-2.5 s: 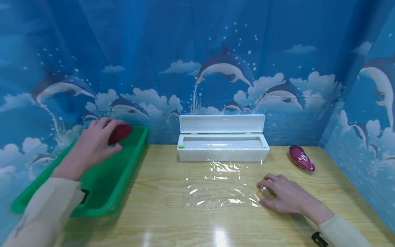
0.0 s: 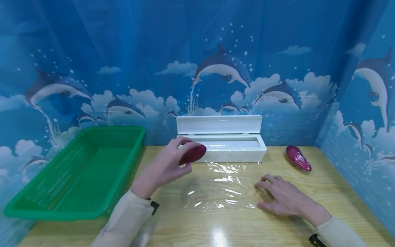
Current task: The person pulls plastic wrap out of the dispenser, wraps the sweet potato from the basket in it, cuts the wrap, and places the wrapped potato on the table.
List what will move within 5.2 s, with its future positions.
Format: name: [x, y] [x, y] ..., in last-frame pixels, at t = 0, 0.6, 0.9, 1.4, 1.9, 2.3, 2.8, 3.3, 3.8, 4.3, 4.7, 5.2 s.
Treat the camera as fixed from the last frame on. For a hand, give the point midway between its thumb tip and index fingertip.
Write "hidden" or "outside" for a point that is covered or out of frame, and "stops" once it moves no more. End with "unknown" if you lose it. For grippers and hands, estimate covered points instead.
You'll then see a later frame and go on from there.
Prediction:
purple sweet potato: [191, 154] [212, 167] [218, 171] [223, 178] [223, 181] [220, 180] stops
clear plastic wrap sheet: [218, 187] [218, 187] [218, 187] [218, 187] [218, 187] [218, 187] [222, 189] [223, 186] [224, 180] [223, 176] stops
left hand: [196, 158] [215, 170] [222, 174] [227, 178] [225, 180] [216, 183] [186, 212] [185, 206] [186, 191] [185, 172] [185, 167] [195, 169]
right hand: [255, 197] [255, 197] [255, 197] [255, 196] [257, 194] [261, 194] [266, 210] [266, 202] [269, 189] [266, 177] [260, 173] [259, 177]

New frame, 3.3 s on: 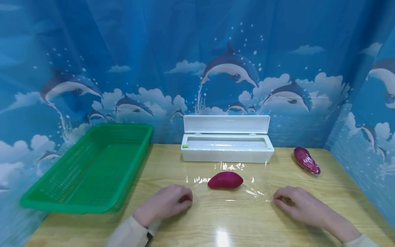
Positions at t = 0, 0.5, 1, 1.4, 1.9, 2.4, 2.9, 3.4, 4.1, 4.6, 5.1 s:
purple sweet potato: [225, 180] [225, 180] [225, 180] [225, 180] [225, 180] [226, 178] [226, 174] [225, 170] [225, 164] [225, 164] [220, 167]
clear plastic wrap sheet: [230, 185] [230, 179] [229, 175] [228, 175] [229, 176] [232, 175] [231, 172] [226, 168] [226, 163] [225, 163] [223, 165]
left hand: [191, 204] [192, 189] [191, 170] [192, 166] [201, 168] [224, 183] [223, 177] [221, 171] [220, 165] [218, 164] [198, 148]
right hand: [273, 203] [276, 190] [273, 178] [267, 174] [266, 178] [268, 177] [250, 179] [233, 172] [232, 164] [230, 164] [235, 166]

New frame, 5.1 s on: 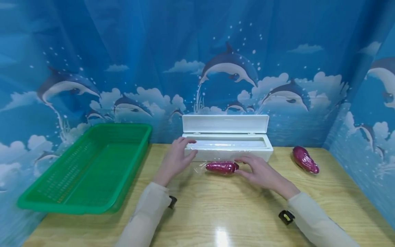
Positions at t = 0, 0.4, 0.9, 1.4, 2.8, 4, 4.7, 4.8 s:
green slide cutter: [184, 146] [184, 146] [184, 146] [184, 146] [188, 146] [223, 146] [240, 147] [243, 147]
left hand: [197, 148] [187, 144] stops
right hand: [234, 166] [230, 159] [206, 143] [188, 144] [186, 148] [221, 149] [239, 150] [242, 150]

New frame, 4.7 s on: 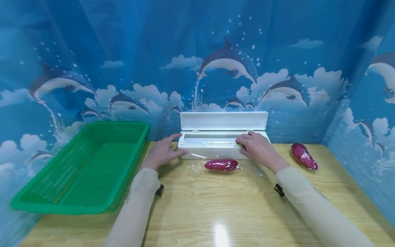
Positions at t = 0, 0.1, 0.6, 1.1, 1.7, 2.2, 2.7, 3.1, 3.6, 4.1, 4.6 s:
purple sweet potato: [221, 165] [221, 165] [221, 165] [221, 165] [221, 165] [221, 165] [221, 165] [221, 165] [221, 165] [221, 173] [220, 172]
clear plastic wrap sheet: [223, 162] [223, 162] [223, 162] [223, 162] [223, 162] [223, 162] [223, 162] [223, 162] [224, 165] [225, 174] [222, 172]
green slide cutter: [239, 144] [243, 144] [247, 144] [249, 144] [262, 144] [263, 144] [268, 144] stops
left hand: [184, 142] [184, 142] [184, 143] [184, 143] [184, 143] [184, 142] [184, 143] [187, 144] [188, 153] [191, 177] [190, 164]
right hand: [238, 147] [241, 147] [246, 147] [248, 147] [261, 147] [262, 147] [266, 147] [256, 148] [259, 153] [261, 184] [255, 183]

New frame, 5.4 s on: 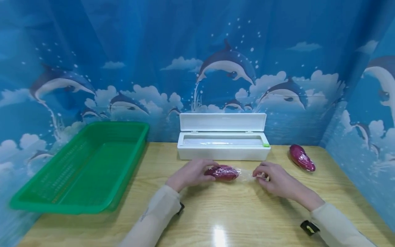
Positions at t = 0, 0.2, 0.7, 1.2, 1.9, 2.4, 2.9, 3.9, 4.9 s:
purple sweet potato: [222, 173] [222, 173] [220, 173] [221, 170] [216, 176] [218, 179] [219, 177] [253, 169] [289, 161]
clear plastic wrap sheet: [228, 174] [227, 171] [222, 171] [218, 169] [215, 174] [218, 179] [219, 176] [253, 168] [289, 161]
left hand: [218, 173] [216, 173] [217, 174] [203, 171] [206, 165] [212, 174] [212, 171] [198, 150] [201, 151]
right hand: [255, 178] [253, 171] [232, 167] [227, 173] [221, 177] [222, 179] [225, 176] [257, 171] [291, 163]

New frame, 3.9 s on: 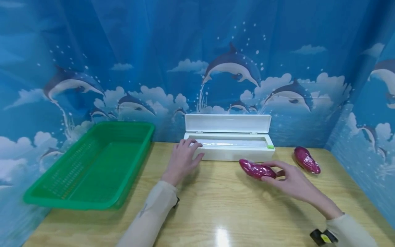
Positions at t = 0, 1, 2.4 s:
purple sweet potato: [257, 169] [294, 163] [287, 161]
clear plastic wrap sheet: [257, 169] [294, 163] [287, 161]
right hand: [262, 172] [296, 165] [289, 162]

